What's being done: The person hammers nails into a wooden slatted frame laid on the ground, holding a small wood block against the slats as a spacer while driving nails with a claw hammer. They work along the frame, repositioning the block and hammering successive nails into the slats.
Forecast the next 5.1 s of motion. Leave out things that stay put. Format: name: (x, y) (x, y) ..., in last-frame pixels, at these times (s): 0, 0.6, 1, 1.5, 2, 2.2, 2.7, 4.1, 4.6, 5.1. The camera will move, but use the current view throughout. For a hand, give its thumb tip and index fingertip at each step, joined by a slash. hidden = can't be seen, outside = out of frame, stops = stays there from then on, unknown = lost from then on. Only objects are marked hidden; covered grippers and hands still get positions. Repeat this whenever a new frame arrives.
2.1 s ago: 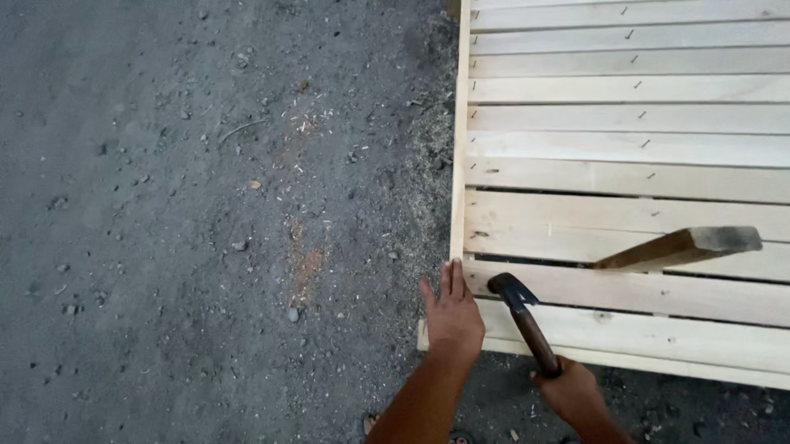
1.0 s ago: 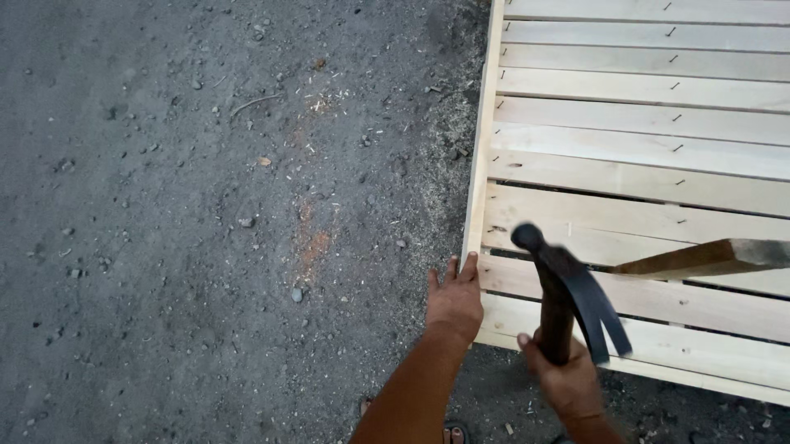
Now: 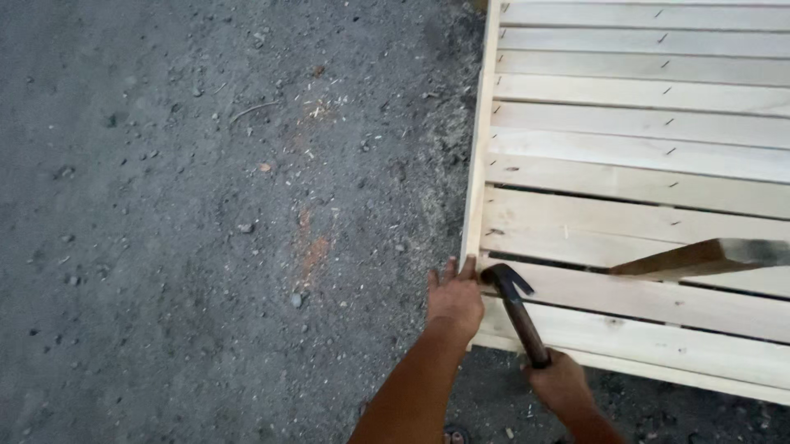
claw hammer with wooden handle: (518, 313) (525, 294) (520, 303) (516, 311) (510, 310) (530, 322) (653, 361) (660, 316) stops
wooden spacer block: (701, 259) (701, 259) (701, 259) (701, 259) (701, 259) (699, 263) (663, 248) (753, 196) (652, 209) (654, 201)
left hand: (469, 290)/(474, 265) (473, 287)/(473, 260) (467, 287)/(471, 270) (467, 278)/(465, 255) (635, 287)/(625, 214) (682, 291)/(655, 229) (632, 281)/(624, 255) (693, 242)/(692, 200) (620, 241)/(617, 210) (622, 233)/(617, 202)
right hand: (520, 358)/(530, 357) (524, 345)/(538, 347) (528, 358)/(542, 358) (532, 368)/(541, 360) (551, 367)/(560, 364) (579, 381)/(587, 381) (676, 418)/(679, 407) (643, 364)/(657, 382) (642, 365)/(659, 386) (647, 366)/(665, 387)

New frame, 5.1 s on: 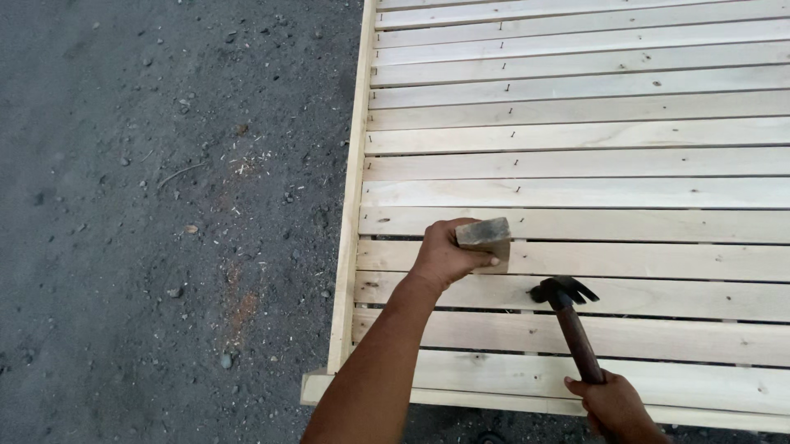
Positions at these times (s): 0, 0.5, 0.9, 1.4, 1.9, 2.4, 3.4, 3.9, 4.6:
claw hammer with wooden handle: (570, 326) (568, 322) (571, 292) (594, 274) (585, 281) (576, 285) (585, 287) (585, 291) (592, 282)
wooden spacer block: (485, 242) (473, 247) (488, 246) (494, 244) (498, 243) (493, 248) (498, 250) (498, 251) (505, 251)
left hand: (500, 262)/(495, 232) (485, 271)/(482, 239) (495, 269)/(493, 239) (502, 267)/(498, 237) (513, 266)/(511, 240) (506, 270)/(503, 248) (514, 272)/(509, 253) (513, 272)/(512, 251) (506, 274)/(505, 248)
right hand: (564, 378)/(583, 397) (563, 377)/(578, 390) (557, 352)/(571, 366) (570, 335)/(587, 350) (579, 344)/(608, 360) (557, 345)/(579, 360) (577, 346)/(604, 359) (572, 349)/(598, 363) (573, 342)/(598, 356)

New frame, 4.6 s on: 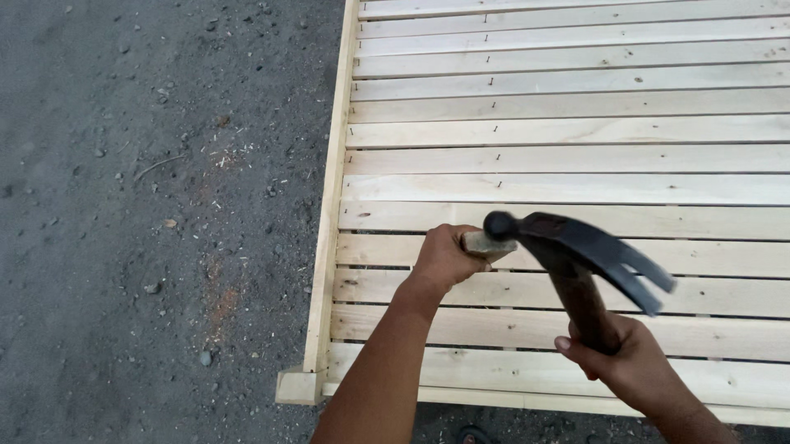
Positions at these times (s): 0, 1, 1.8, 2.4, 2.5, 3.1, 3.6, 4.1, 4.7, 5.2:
claw hammer with wooden handle: (573, 277) (584, 314) (592, 309) (578, 308) (553, 325) (601, 301) (571, 290) (560, 307) (539, 328) (534, 333)
wooden spacer block: (486, 247) (489, 246) (486, 247) (486, 245) (487, 244) (486, 245) (485, 245) (484, 243) (488, 256) (532, 257)
left hand: (489, 269)/(488, 244) (490, 271)/(488, 242) (485, 272)/(486, 243) (487, 269)/(487, 241) (488, 269)/(487, 241) (487, 269)/(487, 241) (488, 269)/(487, 240) (486, 269)/(484, 241) (487, 277)/(487, 247) (527, 284)/(533, 253)
right hand: (553, 337)/(577, 351) (566, 367)/(580, 384) (558, 361)/(565, 367) (549, 358)/(561, 369) (541, 372)/(556, 379) (555, 344)/(568, 354) (552, 342)/(564, 351) (557, 358)/(572, 367) (548, 387)/(563, 385) (542, 389)/(555, 381)

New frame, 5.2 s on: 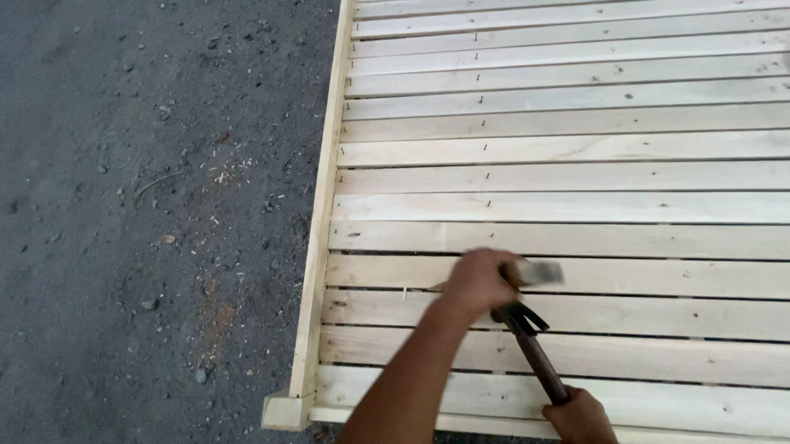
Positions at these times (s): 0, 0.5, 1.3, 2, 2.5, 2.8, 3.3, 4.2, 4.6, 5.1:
claw hammer with wooden handle: (531, 349) (542, 355) (552, 365) (552, 356) (558, 320) (568, 270) (563, 293) (561, 308) (543, 298) (598, 281)
wooden spacer block: (525, 274) (433, 262) (459, 236) (455, 234) (465, 264) (470, 259) (479, 266) stops
left hand: (519, 302)/(525, 270) (445, 276)/(430, 247) (466, 257)/(467, 227) (463, 258)/(464, 225) (472, 286)/(470, 254) (475, 281)/(474, 254) (482, 291)/(483, 266) stops
right hand: (539, 407)/(554, 398) (533, 409)/(550, 418) (523, 409)/(539, 411) (539, 399)/(557, 394) (551, 368)/(568, 376) (535, 330)/(549, 339) (539, 345)/(558, 353) (545, 360)/(559, 366) (528, 345)/(547, 355) (564, 334)/(576, 340)

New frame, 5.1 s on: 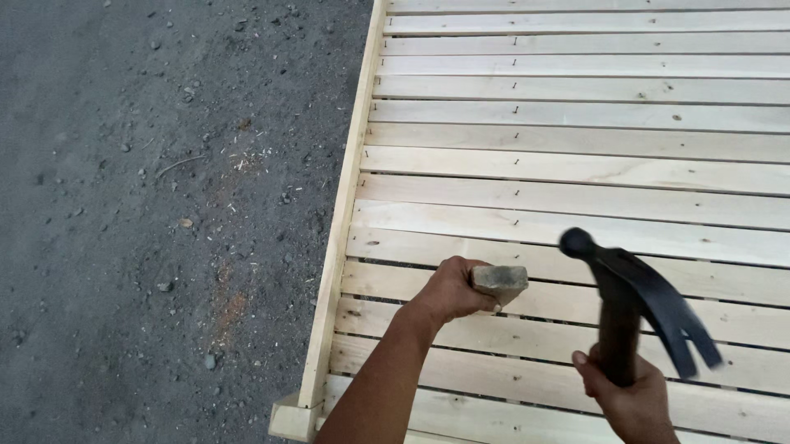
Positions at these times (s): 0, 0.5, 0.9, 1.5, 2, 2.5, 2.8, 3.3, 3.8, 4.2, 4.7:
claw hammer with wooden handle: (621, 308) (559, 318) (561, 313) (573, 307) (571, 305) (547, 330) (547, 330) (548, 330) (546, 328) (584, 256) (553, 262)
wooden spacer block: (497, 282) (496, 282) (498, 281) (494, 280) (489, 282) (456, 260) (467, 226) (473, 231) (477, 232) stops
left hand: (499, 312)/(503, 280) (497, 313)/(496, 281) (499, 310)/(498, 279) (495, 309)/(493, 277) (492, 310)/(490, 278) (465, 277)/(453, 244) (485, 247)/(482, 216) (487, 252)/(492, 221) stops
right hand: (580, 360)/(591, 366) (555, 368)/(568, 373) (562, 366)/(577, 373) (559, 357)/(572, 365) (555, 355)/(571, 363) (553, 387)/(565, 388) (550, 389)/(565, 388) (552, 391)/(570, 399) (548, 384)/(566, 395) (539, 319)/(549, 336) (523, 315)/(541, 327)

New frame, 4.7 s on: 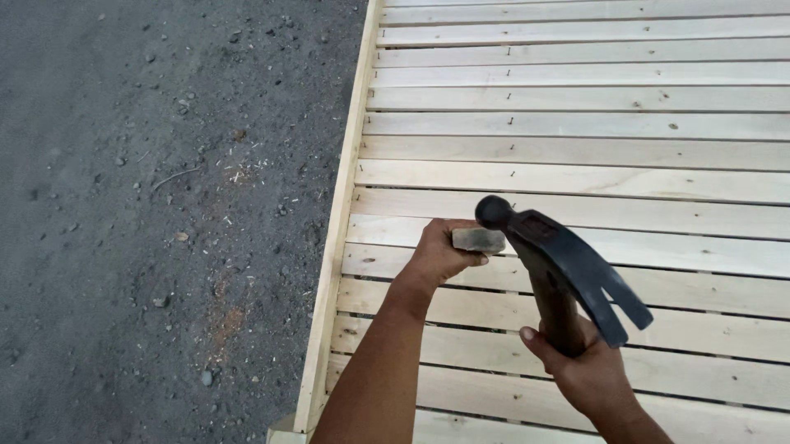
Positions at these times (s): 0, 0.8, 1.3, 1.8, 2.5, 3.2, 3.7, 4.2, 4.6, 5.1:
claw hammer with wooden handle: (552, 274) (578, 260) (576, 248) (584, 260) (577, 308) (548, 312) (552, 314) (573, 306) (604, 280) (570, 295)
wooden spacer block: (478, 241) (493, 229) (496, 228) (492, 225) (489, 223) (493, 222) (494, 220) (494, 224) (491, 224) (488, 226)
left hand: (485, 262)/(486, 235) (493, 251)/(496, 228) (498, 248)/(496, 228) (493, 231)/(495, 222) (492, 246)/(482, 218) (495, 245)/(489, 218) (495, 245)/(489, 219) stops
right hand: (523, 328)/(541, 340) (551, 324)/(569, 338) (544, 311)/(563, 326) (564, 318)/(583, 331) (557, 348)/(570, 354) (547, 358)/(562, 369) (550, 362)/(570, 366) (551, 339)/(561, 343) (567, 333)/(579, 343) (550, 344)/(563, 355)

